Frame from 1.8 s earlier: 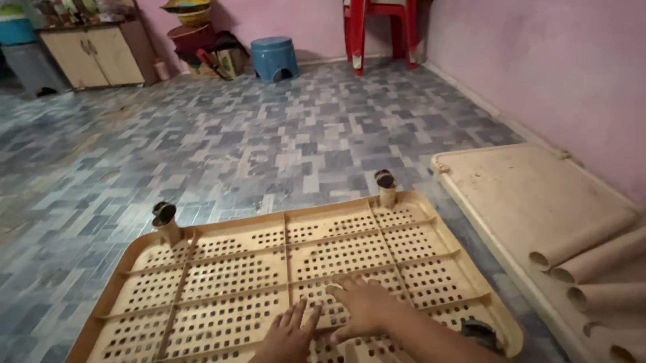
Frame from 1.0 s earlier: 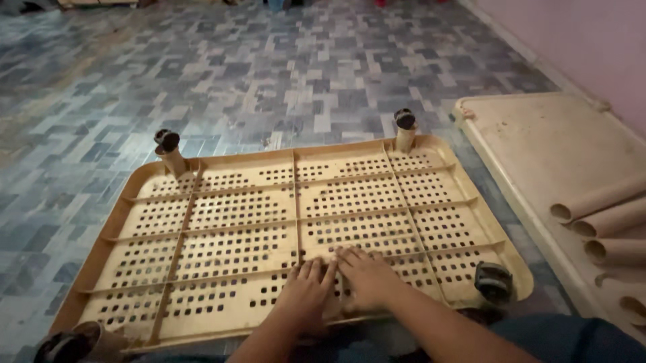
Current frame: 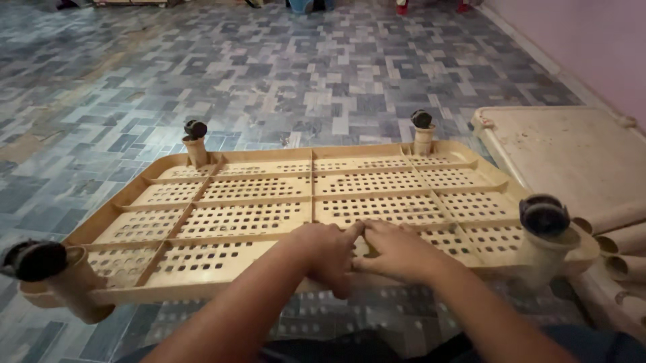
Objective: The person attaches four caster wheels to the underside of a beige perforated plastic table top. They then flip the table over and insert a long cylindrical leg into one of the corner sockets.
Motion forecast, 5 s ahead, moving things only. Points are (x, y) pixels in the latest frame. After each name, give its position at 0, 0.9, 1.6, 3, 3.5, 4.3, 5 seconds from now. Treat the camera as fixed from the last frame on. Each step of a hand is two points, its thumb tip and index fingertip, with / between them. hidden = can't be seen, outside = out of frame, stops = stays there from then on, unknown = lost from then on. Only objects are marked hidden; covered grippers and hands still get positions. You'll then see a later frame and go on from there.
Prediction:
beige perforated plastic table top: (312, 204) (332, 195) (387, 222) (372, 190) (364, 183) (359, 185) (354, 174)
left hand: (340, 298)/(353, 231) (372, 239)/(378, 201) (449, 207)/(485, 126) (450, 42)/outside (441, 54)/outside (435, 51)/outside (372, 136)/(386, 52)
right hand: (352, 269)/(361, 234) (426, 239)/(400, 199) (542, 212)/(491, 120) (412, 136)/(492, 25) (377, 227)/(417, 150) (389, 241)/(418, 191) (382, 233)/(411, 176)

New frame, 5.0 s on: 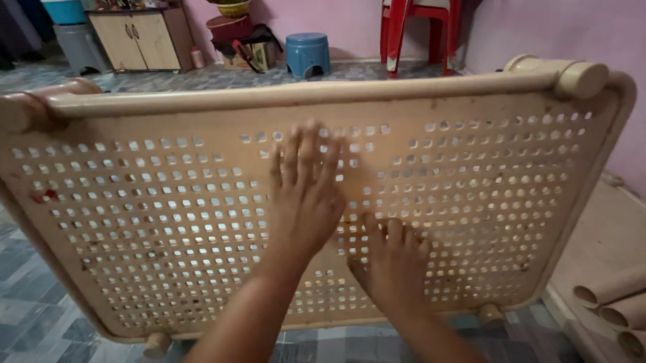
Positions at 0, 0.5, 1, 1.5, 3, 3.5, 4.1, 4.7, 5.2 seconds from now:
beige perforated plastic table top: (323, 212) (324, 214) (321, 207) (321, 202) (322, 199) (323, 205) (331, 254) (329, 242) (316, 235)
left hand: (333, 184)/(335, 133) (290, 254)/(283, 220) (291, 231)/(285, 207) (295, 220)/(282, 191) (298, 194)/(287, 182) (292, 187)/(287, 180) (298, 238)/(292, 230) (351, 340)/(333, 275) (293, 362)/(318, 280)
right hand: (350, 259)/(368, 214) (352, 258)/(368, 211) (343, 242)/(363, 200) (339, 230)/(359, 188) (329, 208)/(354, 174) (326, 203)/(349, 177) (333, 239)/(348, 222) (343, 271)/(352, 236) (327, 284)/(345, 250)

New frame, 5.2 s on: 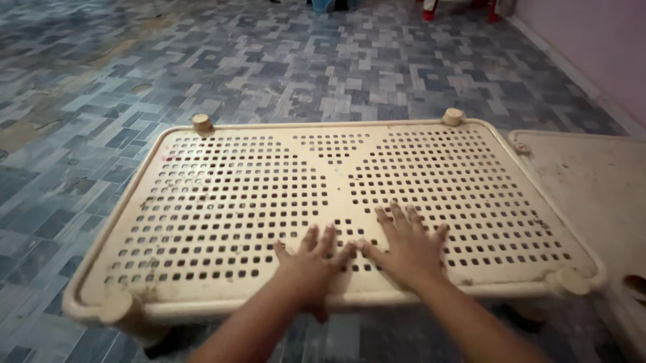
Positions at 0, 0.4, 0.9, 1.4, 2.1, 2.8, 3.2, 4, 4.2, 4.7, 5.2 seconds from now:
beige perforated plastic table top: (338, 189) (325, 181) (325, 184) (323, 183) (328, 179) stops
long beige cylindrical plastic leg: hidden hidden hidden outside outside outside outside (525, 165) (491, 161) (480, 153) (507, 161)
left hand: (322, 324)/(353, 240) (295, 307)/(332, 231) (303, 286)/(329, 237) (341, 296)/(326, 235) (637, 304)/(616, 240) outside outside (579, 212)/(557, 225) (568, 218)/(533, 212) (595, 246)/(546, 209) (590, 262)/(561, 221)
right hand: (361, 245)/(383, 209) (355, 290)/(360, 229) (411, 309)/(379, 246) (437, 286)/(434, 244) outside outside outside (557, 255)/(602, 216) (532, 250)/(573, 207) (538, 309)/(551, 265) (526, 300)/(532, 256)

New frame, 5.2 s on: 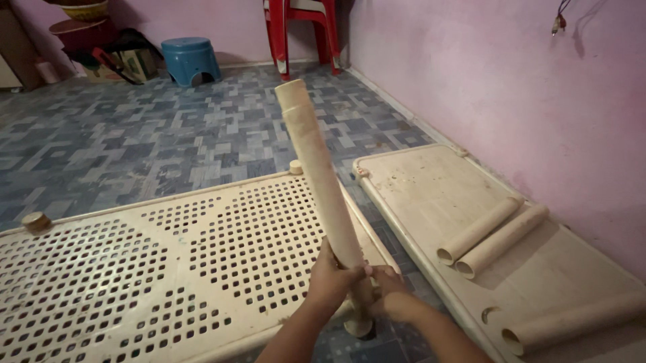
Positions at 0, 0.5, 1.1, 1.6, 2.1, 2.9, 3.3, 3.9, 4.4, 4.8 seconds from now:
long beige cylindrical plastic leg: (326, 197) (363, 191) (367, 189) (367, 190) (376, 192) (396, 189) (397, 189) (395, 186) stops
left hand: (365, 269)/(347, 241) (379, 282)/(358, 246) (379, 287)/(354, 254) (378, 287)/(352, 250) (375, 289)/(350, 239) (240, 316)/(222, 285) (240, 315)/(223, 285) (250, 306)/(225, 281) stops
right hand: (361, 310)/(362, 269) (360, 300)/(359, 267) (364, 298)/(361, 269) (368, 239)/(361, 203) (347, 233)/(350, 221) (350, 253)/(348, 237) (355, 246)/(355, 248) (352, 237)/(357, 239) (354, 252)/(375, 228) (349, 213)/(360, 189)

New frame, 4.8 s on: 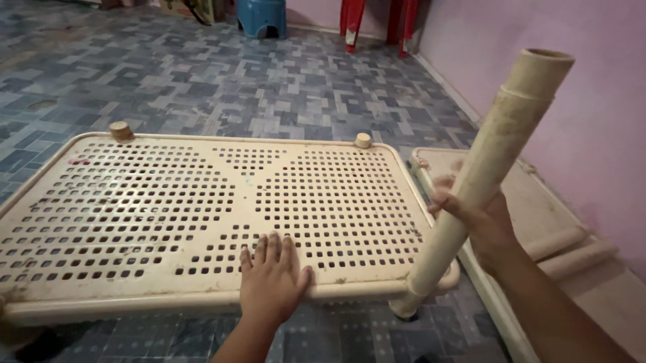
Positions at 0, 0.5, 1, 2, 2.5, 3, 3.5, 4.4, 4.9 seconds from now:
long beige cylindrical plastic leg: (478, 184) (503, 197) (492, 191) (482, 198) (480, 196) (479, 199) (477, 201) (483, 195) (491, 179)
left hand: (307, 266)/(284, 234) (306, 265)/(282, 235) (305, 266)/(281, 236) (303, 266)/(282, 234) (304, 263)/(281, 234) (306, 264)/(283, 234) (305, 264)/(283, 234) (308, 259)/(285, 231) (533, 203)/(463, 161)
right hand: (442, 200)/(454, 179) (474, 211)/(474, 201) (455, 194)/(463, 194) (442, 221)/(441, 217) (442, 205)/(447, 209) (438, 226)/(430, 227) (441, 219)/(438, 219) (440, 218)/(436, 225) (497, 212)/(453, 195)

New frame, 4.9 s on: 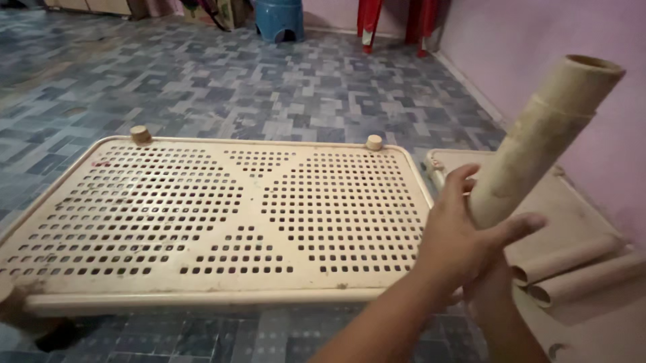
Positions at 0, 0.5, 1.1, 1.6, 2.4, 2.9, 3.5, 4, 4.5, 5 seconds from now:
long beige cylindrical plastic leg: (502, 192) (494, 199) (493, 204) (497, 209) (491, 206) (478, 209) (485, 207) (479, 207) (488, 200) (481, 206)
left hand: (540, 222)/(469, 172) (530, 211)/(518, 186) (514, 231)/(511, 213) (521, 221)/(485, 202) (505, 235)/(487, 209) (484, 259)/(478, 229) (492, 249)/(460, 229) (472, 269)/(469, 239) (482, 250)/(460, 233) (477, 265)/(468, 236)
right hand: (511, 225)/(463, 205) (453, 234)/(427, 238) (460, 237)/(437, 238) (454, 233)/(432, 226) (456, 257)/(435, 248) (452, 248)/(432, 245) (448, 250)/(424, 250) (453, 246)/(437, 241) (451, 252)/(430, 254) (452, 246)/(434, 240)

